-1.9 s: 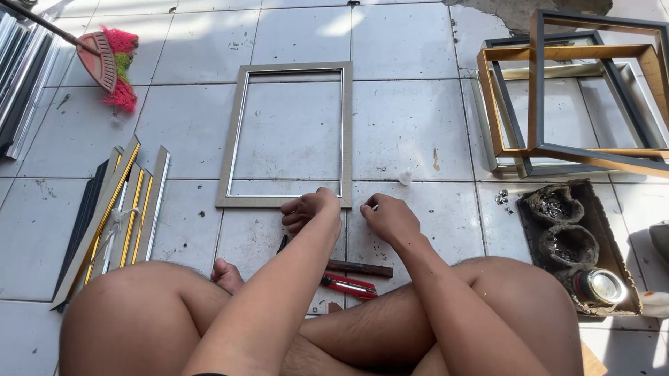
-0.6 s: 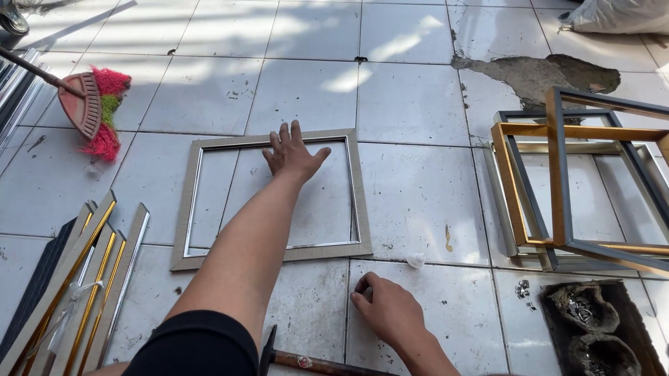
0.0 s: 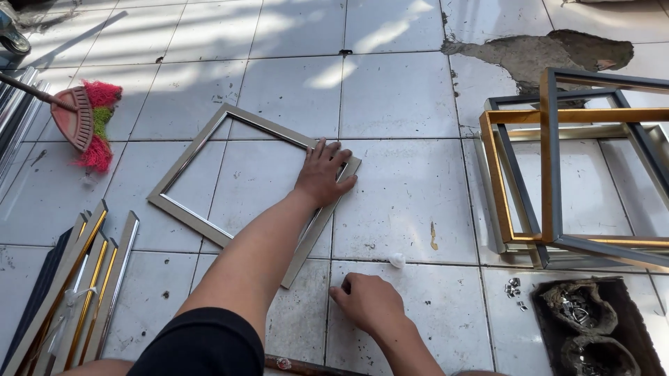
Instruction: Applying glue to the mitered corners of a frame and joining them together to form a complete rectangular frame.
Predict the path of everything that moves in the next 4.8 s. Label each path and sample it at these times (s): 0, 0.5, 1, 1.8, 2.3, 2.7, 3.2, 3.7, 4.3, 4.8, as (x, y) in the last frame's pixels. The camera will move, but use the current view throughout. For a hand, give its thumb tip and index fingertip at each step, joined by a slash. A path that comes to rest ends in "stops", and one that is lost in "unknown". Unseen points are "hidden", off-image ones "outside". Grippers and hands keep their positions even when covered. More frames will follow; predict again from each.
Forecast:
beige picture frame with silver trim: (254, 191) (254, 203) (254, 203) (242, 196) (232, 205) (243, 212) stops
left hand: (352, 179)/(347, 153) (339, 264)/(338, 264) (299, 331)/(299, 315) (285, 261)/(304, 238) (318, 283)/(315, 265) (335, 288)/(321, 273) (336, 288)/(326, 273) (333, 288)/(333, 249) (331, 286)/(342, 260) (329, 287)/(340, 262)
right hand: (337, 292)/(350, 301) (345, 312)/(353, 303) (361, 315)/(365, 305) (339, 268)/(345, 232) (338, 267)/(338, 261) (343, 270)/(351, 273) (341, 269)/(351, 278) (340, 269)/(350, 277) (345, 271)/(351, 283) (413, 279)/(417, 279)

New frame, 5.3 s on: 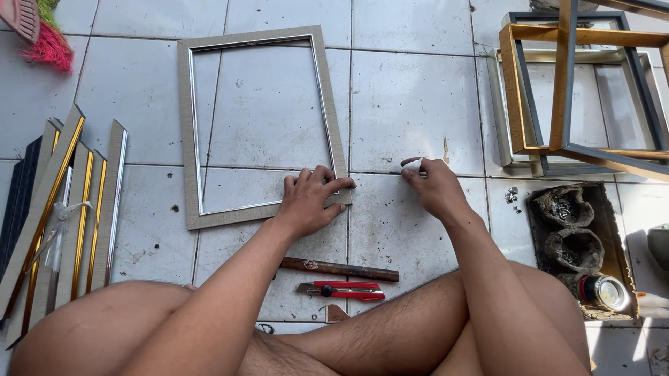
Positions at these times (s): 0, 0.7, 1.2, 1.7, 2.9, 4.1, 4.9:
small white glue bottle: (414, 167) (369, 194) (366, 197) (371, 206) (379, 200) (408, 157) (408, 157)
left hand: (341, 206)/(351, 185) (341, 206)/(351, 183) (341, 205)/(349, 184) (341, 204)/(348, 185) (341, 205)/(348, 185) (344, 204)/(349, 186) (342, 202)/(339, 194)
right hand: (405, 172)/(409, 162) (363, 191)/(362, 197) (364, 204)/(370, 201) (372, 214)/(377, 206) (375, 210)/(380, 203) (356, 200)/(361, 197) (366, 200)/(372, 210)

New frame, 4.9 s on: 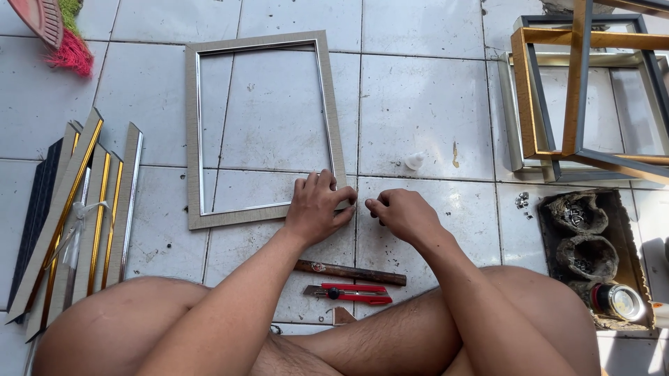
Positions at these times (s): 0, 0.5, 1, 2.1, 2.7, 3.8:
beige picture frame with silver trim: (264, 128) (265, 129) (285, 123) (311, 167) (355, 113) (523, 173)
left hand: (349, 207)/(346, 199) (337, 211)/(317, 182) (312, 202)/(334, 189) (322, 241)/(301, 221) (320, 235)/(305, 215) (335, 227)/(333, 210)
right hand: (373, 205)/(379, 216) (377, 189)/(375, 205) (367, 176)/(360, 192) (366, 229)/(367, 234) (361, 240)/(373, 230) (370, 252)/(365, 231)

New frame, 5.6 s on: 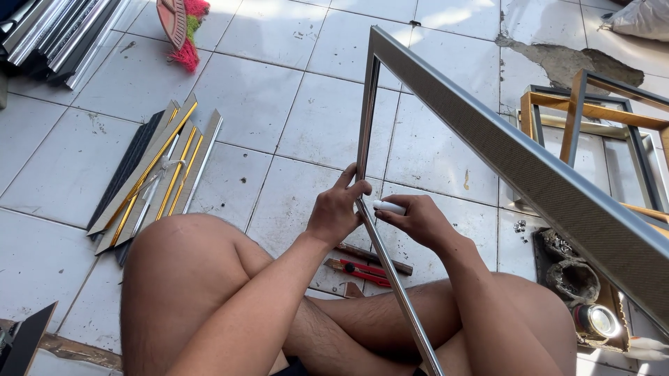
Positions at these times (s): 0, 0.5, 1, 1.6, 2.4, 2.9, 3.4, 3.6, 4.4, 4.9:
beige picture frame with silver trim: hidden (480, 223) (474, 224) (474, 223) (481, 220) (466, 205) (220, 240) (209, 246) stops
small white glue bottle: (391, 208) (389, 206) (391, 205) (388, 204) (387, 205) (400, 196) (400, 195) (402, 197) stops
right hand: (379, 218)/(380, 207) (380, 218)/(381, 206) (379, 217)/(381, 205) (377, 217)/(380, 205) (376, 214)/(379, 205) (385, 200)/(388, 194) (386, 199)/(389, 192) (387, 200)/(389, 196) (385, 204)/(386, 205) (385, 203)/(387, 211)

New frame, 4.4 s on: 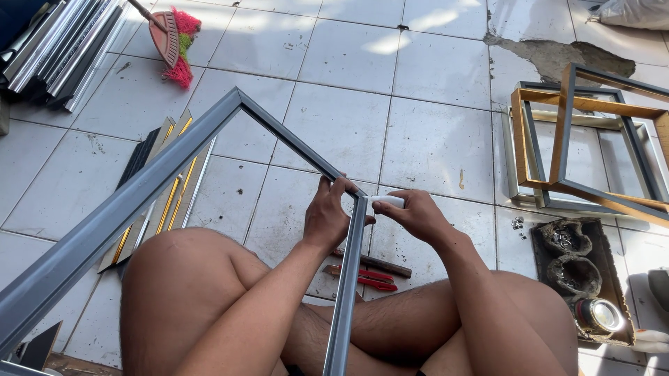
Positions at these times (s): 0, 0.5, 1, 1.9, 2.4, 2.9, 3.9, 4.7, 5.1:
beige picture frame with silver trim: (206, 261) (205, 261) (206, 262) (205, 262) (212, 276) (211, 279) (211, 276) (418, 73) (414, 96)
small white glue bottle: (389, 202) (389, 201) (392, 199) (391, 200) (415, 196) hidden hidden hidden hidden
left hand: (371, 219)/(353, 192) (372, 219)/(354, 192) (372, 218)/(353, 191) (372, 218)/(353, 192) (374, 209)/(348, 186) (373, 209)/(350, 187) (361, 206)/(352, 190) (359, 191)/(349, 184) (360, 182)/(349, 183)
right hand: (377, 206)/(380, 207) (377, 205)/(381, 213) (379, 203)/(383, 210) (377, 204)/(382, 211) (410, 202)/(416, 192) (417, 198)/(414, 163) (387, 208)/(368, 180) (394, 185)/(392, 172) (421, 174)/(406, 179)

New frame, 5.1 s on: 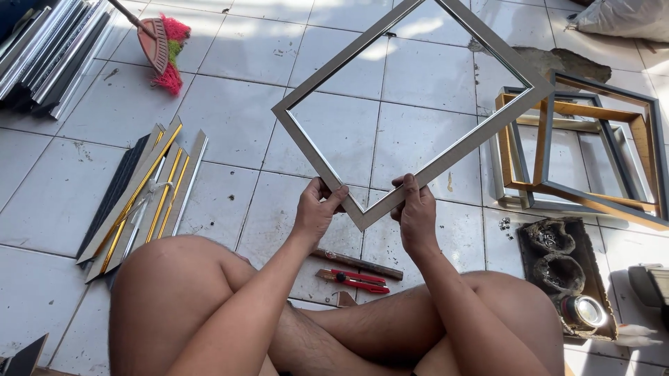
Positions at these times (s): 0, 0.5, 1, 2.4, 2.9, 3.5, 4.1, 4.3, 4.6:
beige picture frame with silver trim: (402, 102) (434, 105) (383, 123) (340, 140) (340, 139) (375, 90) (402, 78) (422, 73) (381, 64)
left hand: (350, 187)/(340, 188) (358, 183)/(354, 184) (269, 152)/(292, 153) (359, 192)/(364, 178) (333, 176)/(326, 177) (351, 177)/(339, 171) (355, 181)/(343, 176) (349, 188)/(315, 154) (363, 217)/(347, 179)
right hand: (411, 178)/(395, 184) (407, 172)/(391, 172) (491, 170)/(469, 162) (389, 181)/(378, 176) (385, 181)/(370, 181) (392, 177)/(382, 173) (389, 185)/(380, 185) (381, 186)/(374, 183) (349, 197)/(351, 195)

